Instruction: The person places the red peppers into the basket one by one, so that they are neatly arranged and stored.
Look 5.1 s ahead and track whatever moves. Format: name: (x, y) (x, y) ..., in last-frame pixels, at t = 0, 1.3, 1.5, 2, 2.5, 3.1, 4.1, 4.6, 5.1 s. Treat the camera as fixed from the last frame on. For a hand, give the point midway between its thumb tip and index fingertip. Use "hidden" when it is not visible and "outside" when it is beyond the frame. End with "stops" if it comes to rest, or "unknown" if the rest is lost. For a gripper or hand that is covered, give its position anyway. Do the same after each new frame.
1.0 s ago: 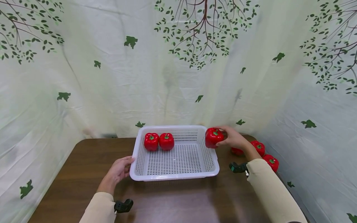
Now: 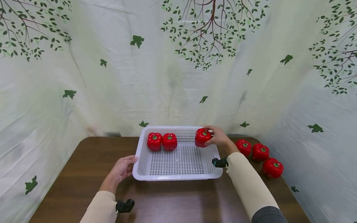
red bell pepper: (203, 138) (186, 141) stops
right hand: (199, 135) (182, 139) (181, 140) (180, 140) (181, 140) (189, 139) (211, 146) (229, 151) (244, 154)

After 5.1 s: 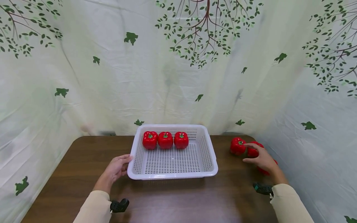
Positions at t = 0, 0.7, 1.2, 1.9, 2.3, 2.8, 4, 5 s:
red bell pepper: (268, 166) (268, 166) (267, 165) (266, 164) (265, 165) (262, 165) (244, 157) (229, 146)
right hand: (239, 152) (251, 155) (256, 159) (259, 162) (258, 163) (253, 162) (236, 154) (221, 144)

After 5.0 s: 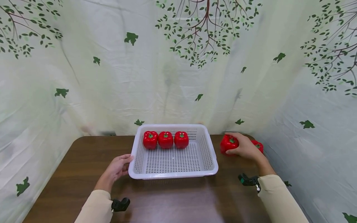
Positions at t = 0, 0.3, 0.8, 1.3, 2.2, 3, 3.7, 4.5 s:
red bell pepper: (229, 145) (223, 142) (215, 142) (205, 142) (190, 145) (175, 146) (165, 150) (150, 154)
right hand: (221, 143) (215, 142) (207, 141) (197, 141) (182, 144) (168, 144) (157, 148) (144, 152)

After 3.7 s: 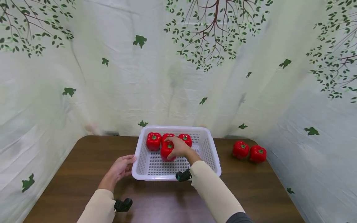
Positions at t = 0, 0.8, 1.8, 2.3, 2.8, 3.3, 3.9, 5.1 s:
red bell pepper: (168, 151) (154, 155) stops
right hand: (161, 149) (148, 153) (145, 155) (151, 154) (163, 150) (180, 149) (197, 148) (228, 145)

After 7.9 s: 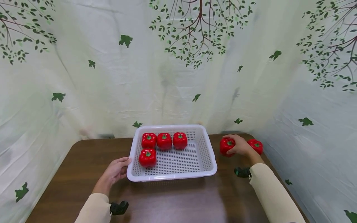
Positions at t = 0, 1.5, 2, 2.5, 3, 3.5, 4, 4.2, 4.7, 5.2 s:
red bell pepper: (228, 147) (219, 146) (207, 145) (199, 147) (190, 148) (181, 149) (174, 151) (172, 152) (168, 154) (166, 155)
right hand: (221, 145) (212, 145) (200, 144) (191, 146) (182, 147) (174, 148) (167, 151) (165, 151) (160, 153) (158, 154)

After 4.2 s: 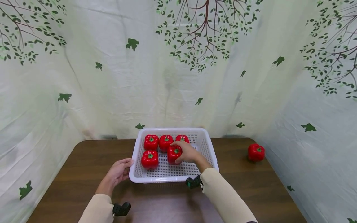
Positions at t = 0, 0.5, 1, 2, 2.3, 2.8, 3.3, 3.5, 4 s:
right hand: (168, 153) (162, 155) (161, 155) (180, 151) (190, 149) (213, 143) (233, 143) (238, 145) (247, 150)

